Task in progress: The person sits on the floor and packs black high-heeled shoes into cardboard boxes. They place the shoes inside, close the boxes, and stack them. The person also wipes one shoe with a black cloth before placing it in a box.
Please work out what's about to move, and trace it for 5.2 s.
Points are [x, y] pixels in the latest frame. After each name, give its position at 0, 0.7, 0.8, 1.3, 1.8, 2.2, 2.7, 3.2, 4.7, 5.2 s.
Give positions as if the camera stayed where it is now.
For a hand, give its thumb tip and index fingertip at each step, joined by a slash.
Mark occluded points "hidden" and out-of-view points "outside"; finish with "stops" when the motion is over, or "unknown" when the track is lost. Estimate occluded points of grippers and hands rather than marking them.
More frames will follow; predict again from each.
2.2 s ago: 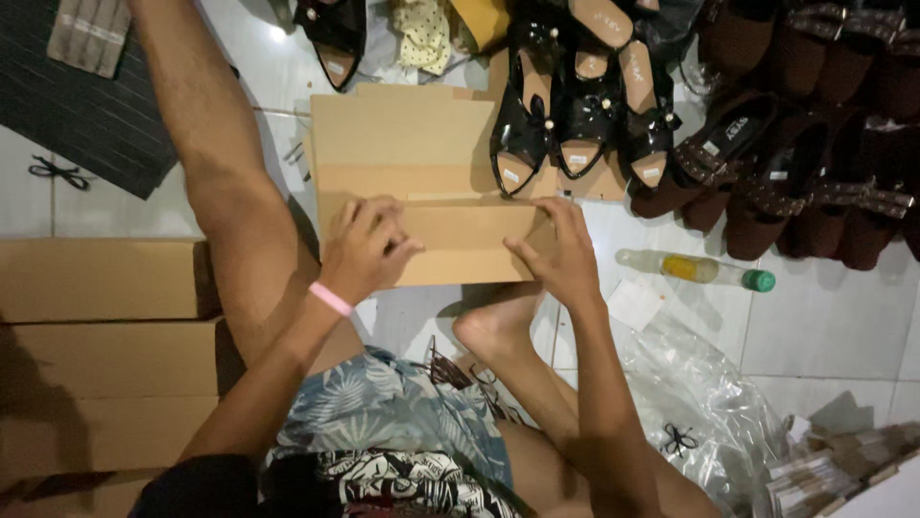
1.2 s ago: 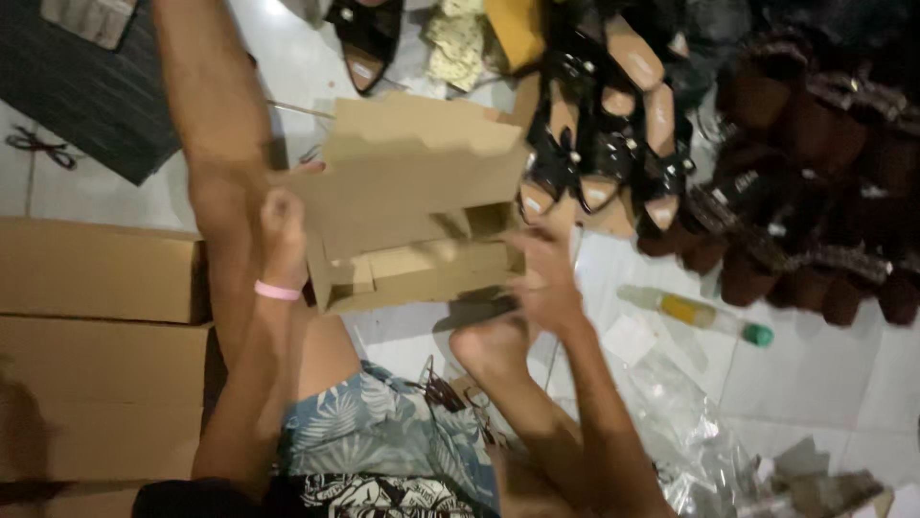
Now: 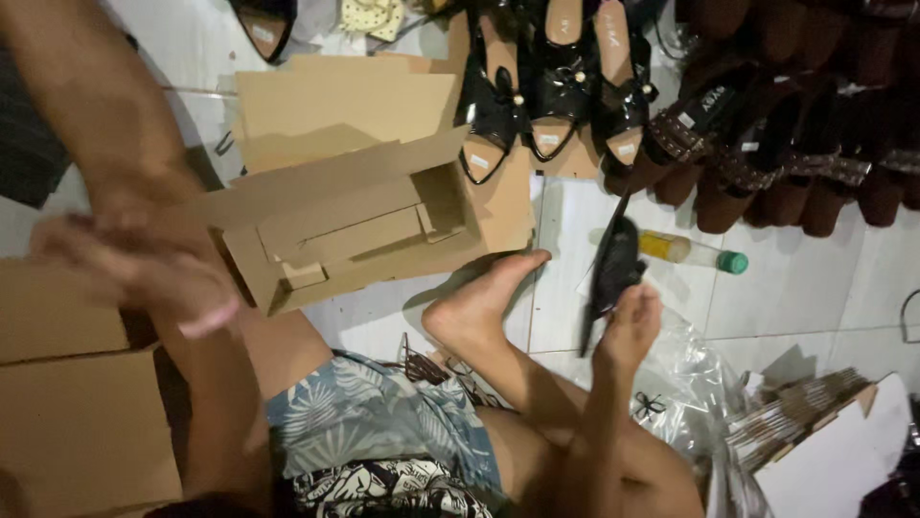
black shoe with pearl bow: [614, 270] [491, 238] [482, 234] [466, 244] [483, 261] [493, 262] [490, 269] [489, 268] [490, 268] [478, 272]
left hand: [78, 231]/[95, 208] [455, 258]/[516, 247] [437, 246]/[504, 246] [430, 252]/[507, 240] [447, 264]/[517, 251] [459, 277]/[519, 264] [470, 287]/[521, 264] [474, 289]/[509, 263] [477, 300]/[492, 263] [465, 292]/[500, 263]
right hand: [635, 281]/[632, 280] [630, 267]/[617, 259] [630, 207]/[629, 196] [619, 184]/[627, 171] [478, 349]/[481, 313] [493, 338]/[510, 310] [499, 315]/[505, 318] [484, 327]/[495, 312] [495, 329]/[499, 320] [485, 333]/[499, 325]

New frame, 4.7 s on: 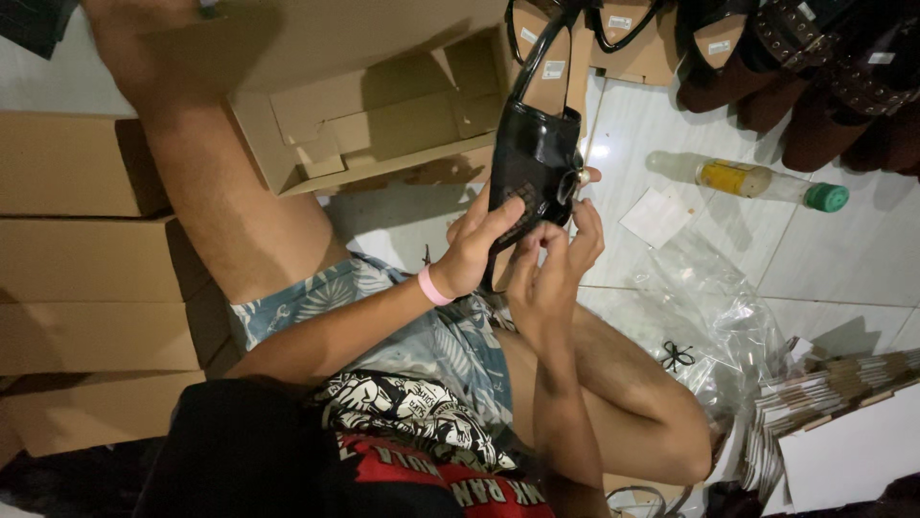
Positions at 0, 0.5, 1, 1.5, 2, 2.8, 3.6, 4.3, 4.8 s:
black shoe with pearl bow: [535, 158] [522, 154] [539, 163] [528, 158] [529, 160] [530, 169] [501, 148] [528, 165] [528, 165]
left hand: [514, 204]/[536, 167] [501, 189]/[546, 163] [521, 221]/[529, 165] [508, 205]/[530, 169] [506, 213]/[526, 169] [509, 222]/[523, 181] [474, 182]/[563, 163] [505, 224]/[522, 179] [509, 218]/[529, 177]
right hand: [529, 245]/[534, 235] [518, 245]/[535, 237] [530, 259]/[542, 227] [540, 240]/[543, 242] [522, 251]/[533, 243] [538, 247]/[535, 244] [499, 266]/[508, 233] [522, 250]/[532, 239] [541, 244]/[542, 243]

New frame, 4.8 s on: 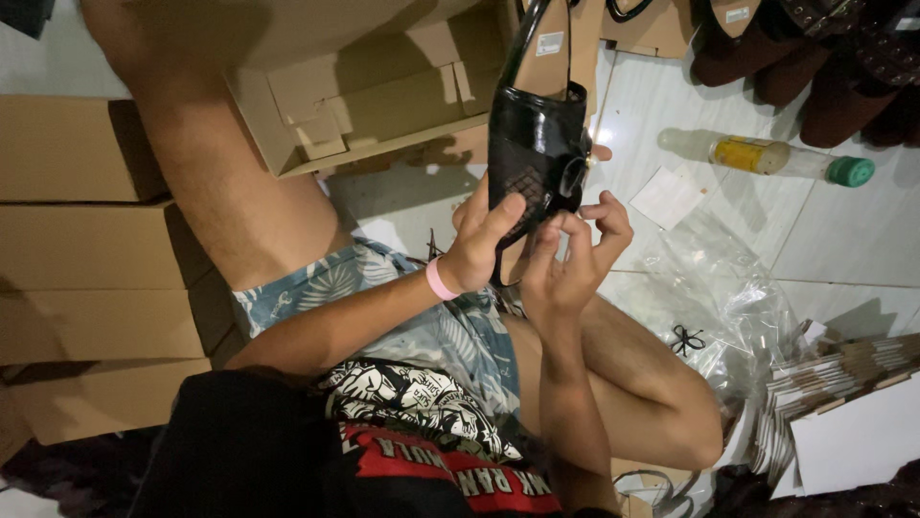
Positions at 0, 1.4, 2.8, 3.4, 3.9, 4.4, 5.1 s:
black shoe with pearl bow: [536, 141] [514, 123] [555, 115] [558, 153] [599, 118] [659, 119] [667, 112]
black cloth: hidden hidden [535, 507] [537, 490] [668, 443] [647, 377] [656, 291]
left hand: [517, 197]/[537, 155] [456, 117]/[568, 126] [521, 125]/[531, 87] [537, 156]/[553, 122] [563, 141]/[564, 118] [602, 128]/[622, 96] [617, 131]/[630, 90]
right hand: [549, 225]/[550, 224] [616, 347]/[635, 304] [627, 414]/[654, 413] [499, 422]/[510, 420] [678, 466]/[676, 472] [753, 436]/[732, 398] [718, 313]/[734, 313]

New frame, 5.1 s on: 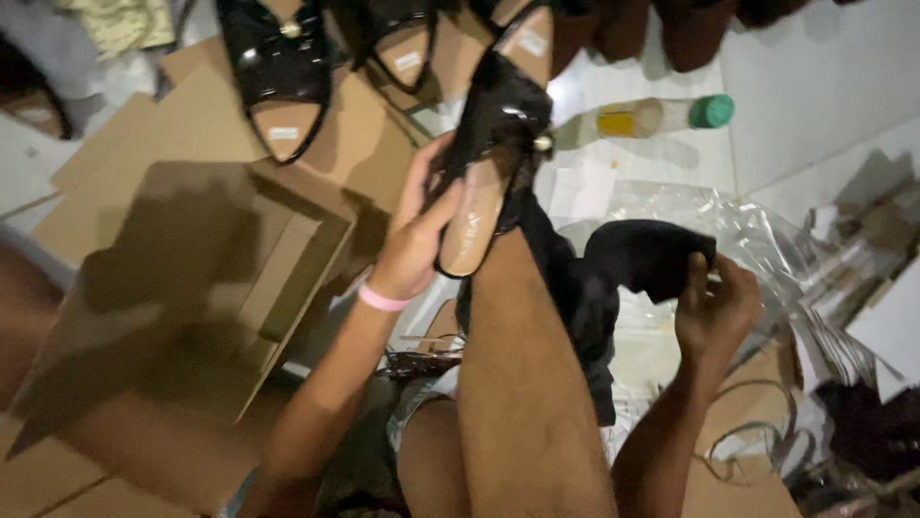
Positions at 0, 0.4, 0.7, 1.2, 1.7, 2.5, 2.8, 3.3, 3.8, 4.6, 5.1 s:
black shoe with pearl bow: [497, 141] [504, 145] [505, 150] [512, 153] [507, 152] [496, 154] [499, 158] [594, 145] [594, 123] [609, 127] [525, 122]
black cloth: [611, 281] [600, 283] [603, 280] [689, 314] [664, 301] [683, 295] [676, 292] [615, 295] [603, 291] [624, 286] [620, 237]
left hand: [460, 186]/[456, 137] [464, 191]/[464, 140] [467, 200]/[465, 145] [469, 202]/[469, 148] [465, 203]/[464, 151] [456, 204]/[456, 153] [459, 205]/[460, 154] [577, 301]/[522, 145] [581, 259]/[552, 109] [579, 235]/[578, 122] [475, 197]/[540, 175]
right hand: [691, 265]/[707, 257] [598, 285]/[616, 255] [596, 290]/[611, 281] [841, 405]/[829, 372] [785, 391]/[775, 371] [599, 264]/[619, 248] [670, 280]/[659, 275] [666, 298]/[644, 296] [641, 291]/[622, 267] [664, 310]/[664, 242] [673, 133]/[737, 114]

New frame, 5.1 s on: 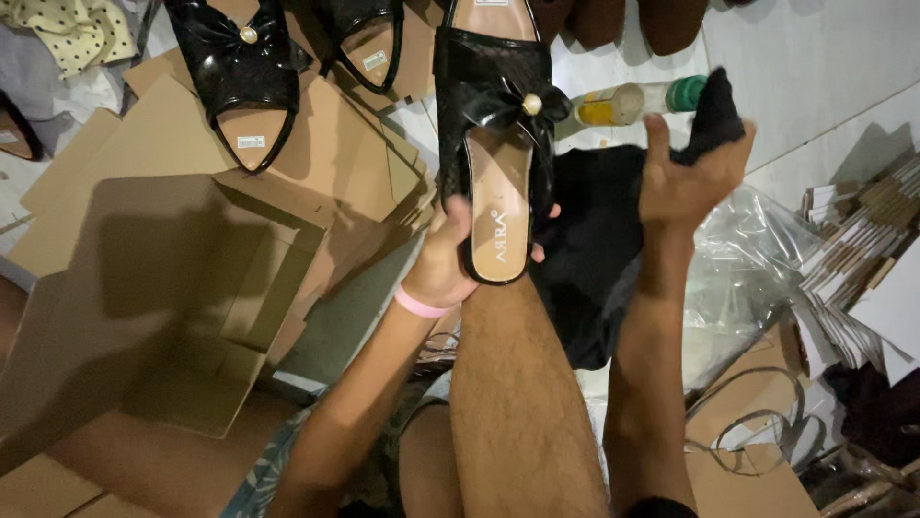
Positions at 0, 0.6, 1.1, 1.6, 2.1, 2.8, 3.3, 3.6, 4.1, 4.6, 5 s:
black shoe with pearl bow: [496, 118] [494, 132] [495, 110] [480, 114] [470, 112] [494, 119] [490, 111] [472, 111] [470, 111] [480, 108] [467, 112]
black cloth: [604, 230] [598, 203] [620, 204] [623, 200] [610, 198] [567, 222] [577, 219] [595, 225] stops
plastic bottle with green cap: [638, 101] [644, 101] [755, 100] [731, 96] [657, 42] stops
left hand: [448, 198]/[517, 172] [388, 187]/[494, 177] [419, 179]/[487, 146] [396, 170]/[492, 138] [424, 166]/[482, 148] [460, 177]/[480, 130] [452, 176]/[489, 136] [441, 187]/[493, 152] [440, 178]/[478, 137] stops
right hand: [656, 120]/[720, 97] [660, 85]/[692, 77] [768, 128]/[748, 114] [787, 120]/[788, 111] [687, 83]/[698, 88] [519, 234]/[552, 243] [538, 249]/[550, 246] [527, 248]/[550, 250] [521, 246]/[546, 249] [526, 231]/[538, 222] [526, 243]/[548, 248]

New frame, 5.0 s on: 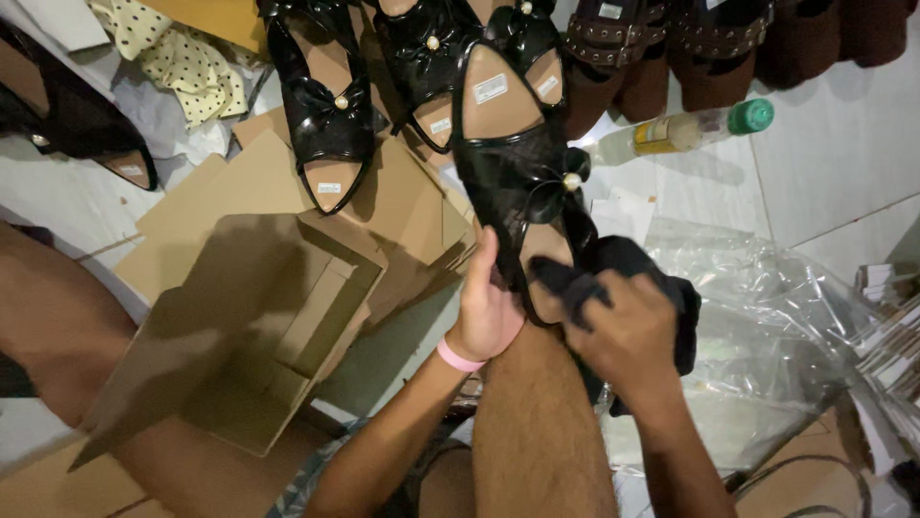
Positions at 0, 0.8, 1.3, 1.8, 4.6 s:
black shoe with pearl bow: [520, 178] [513, 166] [526, 163] [533, 160] [525, 152]
left hand: [491, 229]/[528, 196] [483, 210]/[528, 186] [481, 208]/[539, 195] [489, 204]/[520, 177] [428, 118]/[494, 119]
right hand: [566, 300]/[588, 307] [573, 296]/[585, 297] [558, 285]/[575, 288] [557, 273]/[571, 275] unknown

